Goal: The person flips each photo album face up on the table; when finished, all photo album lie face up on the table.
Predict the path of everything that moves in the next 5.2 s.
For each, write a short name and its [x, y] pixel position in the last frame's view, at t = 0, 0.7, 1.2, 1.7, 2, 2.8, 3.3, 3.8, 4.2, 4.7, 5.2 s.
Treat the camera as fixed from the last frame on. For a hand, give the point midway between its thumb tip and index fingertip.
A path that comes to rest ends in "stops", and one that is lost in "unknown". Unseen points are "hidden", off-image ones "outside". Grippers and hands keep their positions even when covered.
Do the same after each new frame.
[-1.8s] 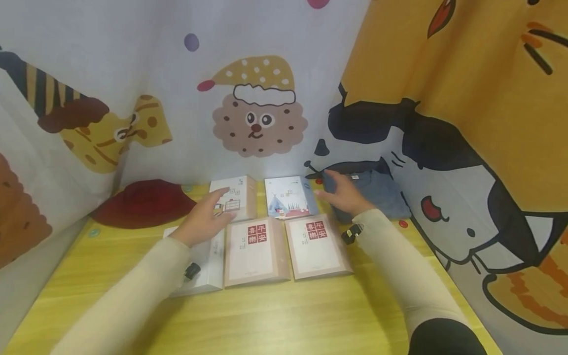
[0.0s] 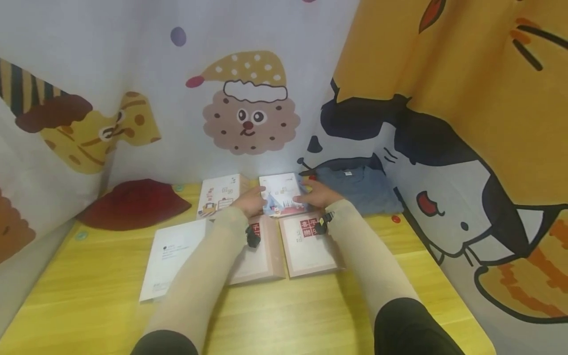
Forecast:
white photo album with blue and pink illustration: [283, 195] [288, 192] [283, 193] [282, 193] [282, 193] [281, 188] stops
left hand: [267, 193] [270, 193] [269, 194] [269, 193] [271, 194] [271, 186] [271, 181] [269, 169] [268, 170] [269, 170] [272, 183]
right hand: [299, 190] [301, 191] [301, 194] [300, 195] [299, 195] [295, 194] [286, 189] [284, 170] [276, 178] [277, 181] [290, 180]

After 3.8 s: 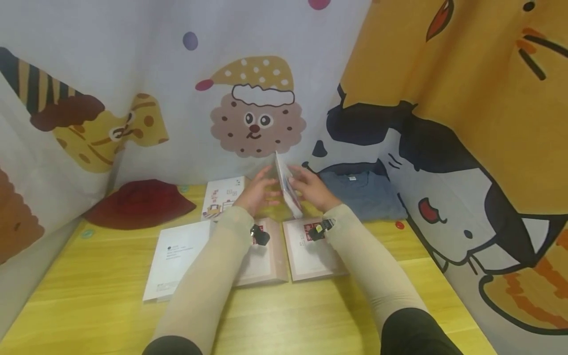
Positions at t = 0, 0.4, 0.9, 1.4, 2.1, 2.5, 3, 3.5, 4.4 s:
left hand: [274, 172] [274, 172] [275, 172] [277, 186] [271, 194] [271, 194] [272, 193] [272, 194] [248, 178]
right hand: [289, 173] [281, 181] [282, 184] [295, 183] [304, 194] [304, 197] [302, 199] [299, 200] [277, 190]

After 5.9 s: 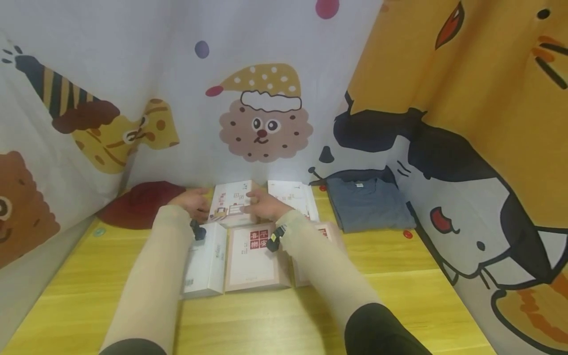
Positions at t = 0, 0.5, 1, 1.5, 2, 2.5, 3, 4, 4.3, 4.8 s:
white photo album with orange and red illustration: [232, 202] [235, 202] [236, 202] [234, 202] [233, 202] [232, 199] [229, 196] [239, 192] [240, 195] [242, 195]
left hand: [207, 198] [214, 200] [218, 199] [219, 200] [220, 200] [222, 195] [220, 190] [226, 181] [232, 186] [228, 197]
right hand: [244, 201] [243, 201] [243, 202] [242, 204] [243, 203] [243, 203] [240, 203] [244, 182] [245, 179] [249, 190]

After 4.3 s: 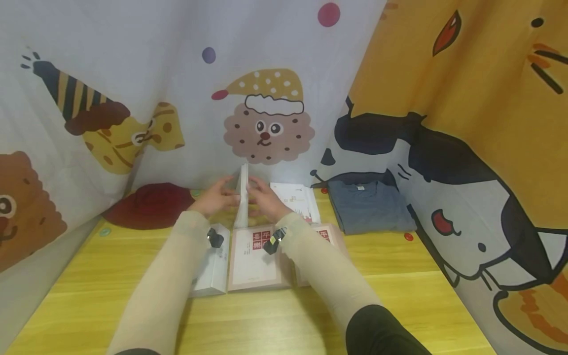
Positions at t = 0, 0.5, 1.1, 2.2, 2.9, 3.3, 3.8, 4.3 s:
white photo album with orange and red illustration: [243, 195] [246, 196] [245, 198] [239, 204] stops
left hand: [236, 186] [232, 197] [227, 205] [219, 201] [219, 198] [207, 193] [195, 214] [179, 230]
right hand: [248, 180] [252, 191] [256, 195] [251, 200] [252, 193] [247, 200] [232, 222] [220, 242]

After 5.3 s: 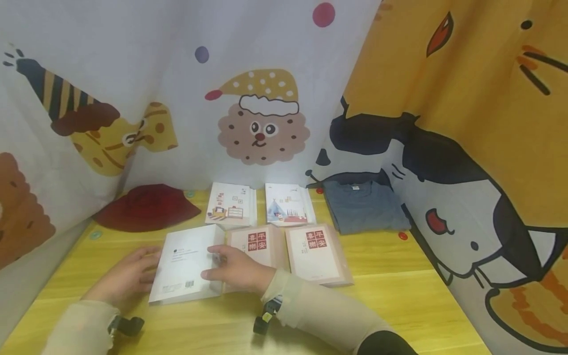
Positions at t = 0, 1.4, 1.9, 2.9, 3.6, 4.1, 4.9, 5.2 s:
plain white photo album with black lettering: [187, 263] [183, 262] [183, 259] [187, 256] [197, 259] [200, 259] [192, 262] [189, 263]
left hand: [160, 253] [160, 253] [159, 250] [163, 236] [181, 259] [182, 263] [175, 261] [170, 262]
right hand: [204, 262] [206, 259] [207, 260] [197, 261] [203, 241] [208, 243] [206, 263] [205, 264]

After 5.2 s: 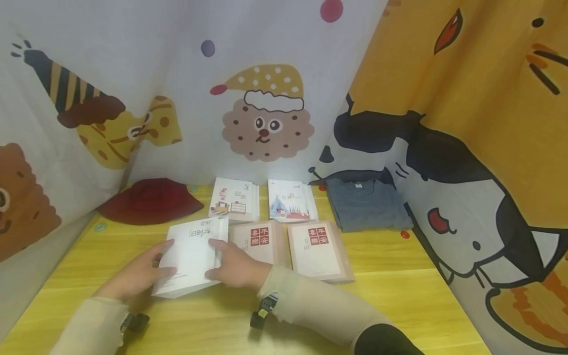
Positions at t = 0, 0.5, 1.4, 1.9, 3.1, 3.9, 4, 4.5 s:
left hand: [173, 255] [166, 254] [181, 238] [222, 243] [238, 249] unknown
right hand: [208, 258] [204, 257] [242, 238] [269, 235] [272, 246] stops

